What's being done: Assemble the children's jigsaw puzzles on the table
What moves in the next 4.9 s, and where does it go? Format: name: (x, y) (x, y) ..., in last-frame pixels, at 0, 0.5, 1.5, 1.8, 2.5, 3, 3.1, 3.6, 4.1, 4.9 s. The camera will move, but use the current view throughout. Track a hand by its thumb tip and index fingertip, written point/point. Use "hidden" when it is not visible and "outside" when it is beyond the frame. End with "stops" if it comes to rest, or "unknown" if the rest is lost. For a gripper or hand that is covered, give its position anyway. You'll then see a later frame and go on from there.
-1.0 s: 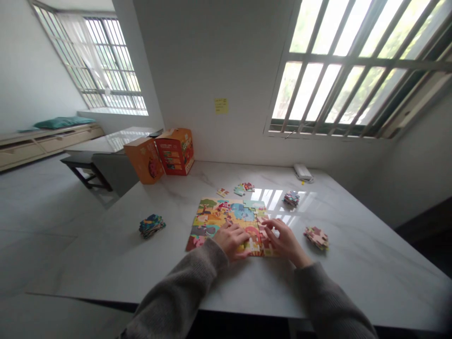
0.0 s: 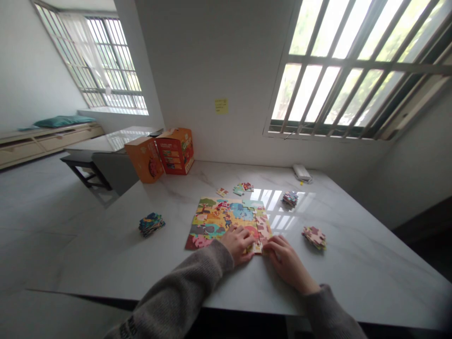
left hand: (253, 254)/(254, 244) (254, 253)/(258, 247) (256, 253)/(258, 248) (255, 253)/(260, 247) (257, 255)/(259, 248) (256, 255)/(259, 248) (256, 255)/(259, 248) (258, 253)/(260, 250) (253, 259)/(263, 251) (252, 256)/(260, 248)
right hand: (270, 250)/(264, 254) (270, 252)/(262, 253) (280, 262)/(259, 251) (280, 262)/(259, 250) (277, 261)/(260, 251) stops

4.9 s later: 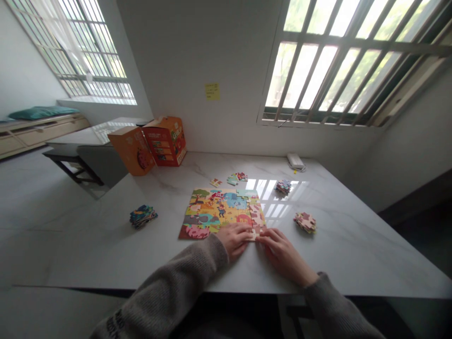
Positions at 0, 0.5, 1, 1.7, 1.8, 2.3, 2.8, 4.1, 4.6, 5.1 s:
yellow patterned jigsaw piece: (251, 235) (243, 235) (239, 237) (230, 237) (228, 236) (229, 235) (223, 230) hidden hidden hidden
orange and cream jigsaw piece: (216, 182) (216, 182) (216, 182) (216, 182) (216, 182) (216, 182) (215, 181) (243, 226) (248, 234) (248, 235)
left hand: (246, 243)/(253, 235) (244, 241)/(245, 232) (244, 240)/(247, 234) (234, 240)/(236, 234) (232, 240)/(234, 234) (231, 240)/(233, 232) (228, 230)/(229, 226) (235, 237)/(238, 238) (240, 241)/(244, 234) (244, 239)/(246, 235)
right hand: (267, 245)/(254, 239) (267, 245)/(253, 239) (267, 246)/(254, 239) (267, 246)/(254, 241) (267, 246)/(254, 240) (265, 226)/(257, 223) (219, 184)/(222, 183) (252, 226)/(252, 227) (258, 228)/(255, 228) (262, 241)/(256, 240)

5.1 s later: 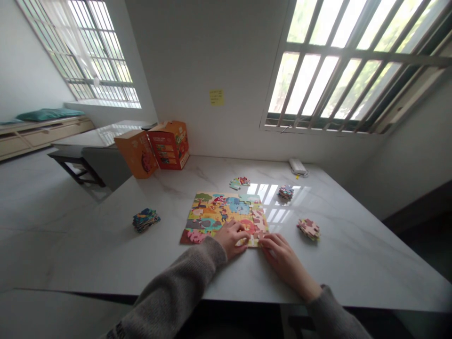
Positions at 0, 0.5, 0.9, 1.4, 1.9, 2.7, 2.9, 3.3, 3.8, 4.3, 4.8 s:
orange and cream jigsaw piece: (252, 241) (252, 240) (251, 241) (250, 241) (251, 241) (249, 241) (243, 241) stops
left hand: (247, 245)/(249, 241) (243, 243)/(245, 240) (245, 243)/(245, 242) (245, 245)/(246, 240) (246, 245)/(246, 242) (241, 245)/(241, 242) (241, 245)/(242, 243) (211, 229)/(212, 223) (185, 245)/(188, 237) (184, 241)/(186, 238) (179, 242)/(184, 241)

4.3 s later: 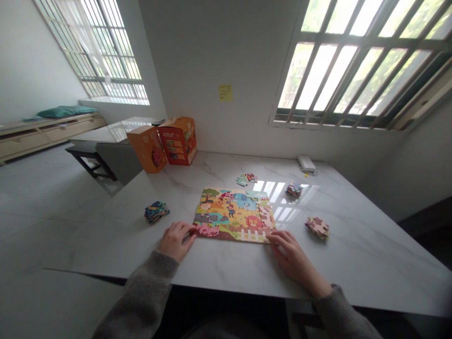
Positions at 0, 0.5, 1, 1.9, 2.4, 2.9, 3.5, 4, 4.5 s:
pale green and blue jigsaw piece: (242, 181) (242, 181) (242, 181) (242, 181) (242, 181) (241, 179) (228, 188) (223, 209) (224, 208)
left hand: (193, 234)/(195, 231) (188, 234)/(192, 234) (190, 236)/(194, 236) (196, 215)/(200, 213) (195, 208)/(199, 201) (196, 207)/(200, 202) (205, 207)/(207, 202) (219, 216)/(219, 203) (218, 216)/(221, 202)
right hand: (275, 245)/(266, 239) (278, 249)/(267, 241) (278, 249)/(268, 241) (272, 222)/(266, 216) (256, 184)/(253, 181) (243, 184)/(242, 177) (233, 188)/(240, 192) (242, 204)/(241, 205) (260, 202)/(256, 199)

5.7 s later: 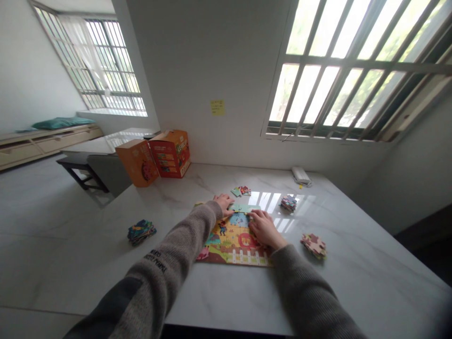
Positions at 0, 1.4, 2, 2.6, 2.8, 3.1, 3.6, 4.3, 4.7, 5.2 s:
pale green jigsaw piece: (236, 192) (236, 192) (236, 192) (235, 193) (235, 191) (236, 188) (216, 213) (217, 218) (220, 229) (222, 213)
left hand: (234, 212)/(235, 203) (239, 211)/(241, 204) (207, 217)/(211, 212) (202, 222)/(206, 220) (203, 222)/(207, 221) (202, 222)/(206, 220) (206, 215)/(207, 219) (210, 216)/(208, 224) (215, 224)/(212, 231) (220, 219)/(221, 214)
right hand: (251, 222)/(247, 215) (251, 222)/(247, 215) (251, 222)/(248, 215) (237, 196)/(237, 192) (236, 193)/(238, 189) (237, 192)/(235, 188) (216, 217)/(215, 221) (242, 219)/(237, 216) (228, 238)/(219, 225) (242, 222)/(242, 211)

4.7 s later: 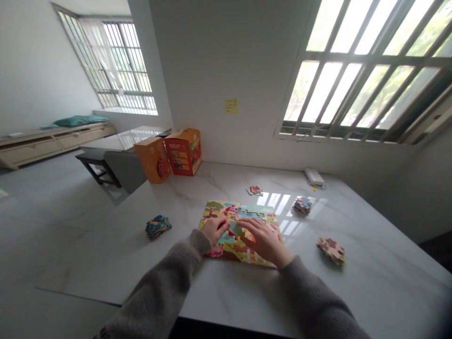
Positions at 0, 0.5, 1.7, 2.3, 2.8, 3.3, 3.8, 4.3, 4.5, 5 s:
pale green jigsaw piece: (235, 228) (235, 212) hidden (245, 214) (237, 205) stops
red barn jigsaw piece: (230, 210) hidden (235, 222) (236, 226) stops
left hand: (230, 223)/(227, 230) (233, 218)/(235, 213) (235, 218)/(232, 222) (244, 223)/(247, 209) (235, 210)/(236, 201) (236, 212)/(237, 202) (240, 209)/(239, 205) (239, 210)/(240, 206) (239, 209)/(242, 205) (228, 208)/(230, 206)
right hand: (244, 237)/(235, 224) (257, 222)/(256, 211) (259, 219)/(259, 208) (251, 219)/(249, 208) (252, 214)/(247, 210) (250, 217)/(246, 210) stops

